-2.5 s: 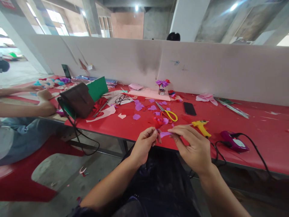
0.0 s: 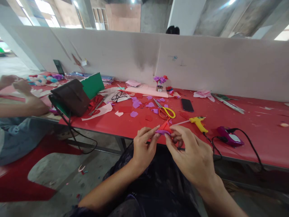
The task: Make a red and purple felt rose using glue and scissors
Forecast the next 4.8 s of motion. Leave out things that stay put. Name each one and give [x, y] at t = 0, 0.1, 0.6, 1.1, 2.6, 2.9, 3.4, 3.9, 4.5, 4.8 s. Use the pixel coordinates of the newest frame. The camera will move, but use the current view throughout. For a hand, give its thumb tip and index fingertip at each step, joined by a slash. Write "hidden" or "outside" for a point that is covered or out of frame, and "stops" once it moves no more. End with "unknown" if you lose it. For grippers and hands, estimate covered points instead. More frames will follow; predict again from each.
red and purple felt rose: [165, 127] [166, 127] [166, 132] [170, 131] [171, 137] [170, 134] [154, 142] [164, 154] [163, 152] [163, 151]
purple felt petal: [163, 132] [163, 131] [161, 135] [163, 132] [163, 137] [162, 133] [153, 131] [162, 142] [163, 140] [163, 140]
left hand: [158, 133]/[162, 128] [159, 134]/[163, 131] [161, 135]/[161, 143] [160, 131]/[163, 132] [161, 138]/[163, 133] [167, 144]/[165, 132] [156, 140]/[157, 139] [159, 145]/[161, 146] stops
right hand: [168, 134]/[169, 129] [167, 134]/[169, 129] [169, 142]/[168, 137] [162, 140]/[161, 140] [161, 145]/[159, 142] [162, 143]/[159, 142] [171, 141]/[168, 139] [170, 143]/[168, 145] [171, 141]/[168, 145] [172, 141]/[169, 146]

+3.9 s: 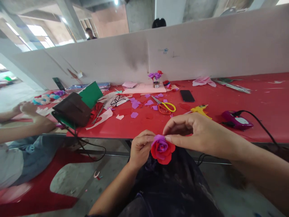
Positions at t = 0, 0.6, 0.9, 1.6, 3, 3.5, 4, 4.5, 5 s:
red and purple felt rose: [162, 149] [162, 148] [161, 147] [146, 124] [145, 127] [149, 127] [159, 117] [156, 109] [157, 112]
purple felt petal: [159, 139] [161, 136] [160, 136] [149, 119] [148, 128] [154, 125] hidden hidden hidden
left hand: [158, 142]/[161, 142] [158, 143]/[161, 143] [157, 141]/[160, 143] [155, 133]/[155, 134] [159, 140]/[156, 141] [160, 138]/[157, 140] [158, 123]/[158, 122] [155, 115]/[156, 113] [154, 117]/[154, 115]
right hand: [166, 139]/[163, 140] [167, 136]/[164, 141] [167, 136]/[165, 141] [160, 130]/[158, 126] [150, 138]/[151, 126] [153, 137]/[152, 128] [157, 126]/[158, 119] [155, 115]/[155, 114] [152, 116]/[153, 113]

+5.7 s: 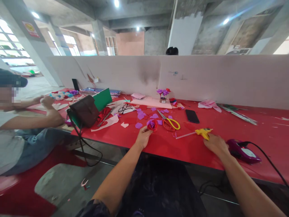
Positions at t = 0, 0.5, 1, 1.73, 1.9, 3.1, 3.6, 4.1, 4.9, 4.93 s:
yellow hot glue gun: [203, 133] [206, 132] [195, 133] [170, 135] [170, 134] [178, 134] [200, 134] [204, 137] stops
right hand: [204, 139]/[205, 136] [206, 137]/[211, 133] unknown

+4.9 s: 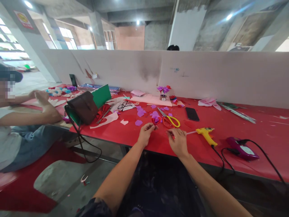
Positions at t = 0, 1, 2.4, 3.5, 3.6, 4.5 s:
yellow hot glue gun: [205, 134] hidden [174, 130] stops

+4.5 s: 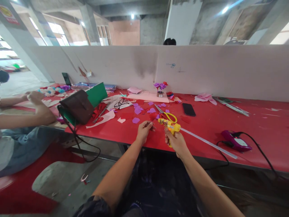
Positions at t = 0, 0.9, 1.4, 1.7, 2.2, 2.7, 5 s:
red and purple felt rose: [153, 117] [151, 116] [151, 118] [151, 117] [151, 116] [147, 115] [153, 102]
yellow hot glue gun: [171, 127] [191, 129] [202, 130] stops
left hand: [154, 122]/[153, 125] [151, 121]/[151, 123] [152, 121]/[151, 122] [152, 122]/[151, 121] [153, 123]/[152, 122] [151, 121]/[150, 121] [154, 106]/[152, 108]

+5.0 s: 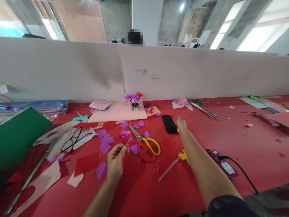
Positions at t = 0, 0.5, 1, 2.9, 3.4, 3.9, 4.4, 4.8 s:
red and purple felt rose: [125, 138] [124, 138] [125, 139] [125, 138] [126, 146] [124, 135] [136, 136] [138, 136]
left hand: [126, 147]/[125, 147] [127, 147]/[125, 146] [127, 147]/[125, 146] [128, 147]/[125, 146] [129, 150]/[125, 145] [132, 144]/[129, 143] [141, 146]/[139, 144] [140, 144]/[141, 143]

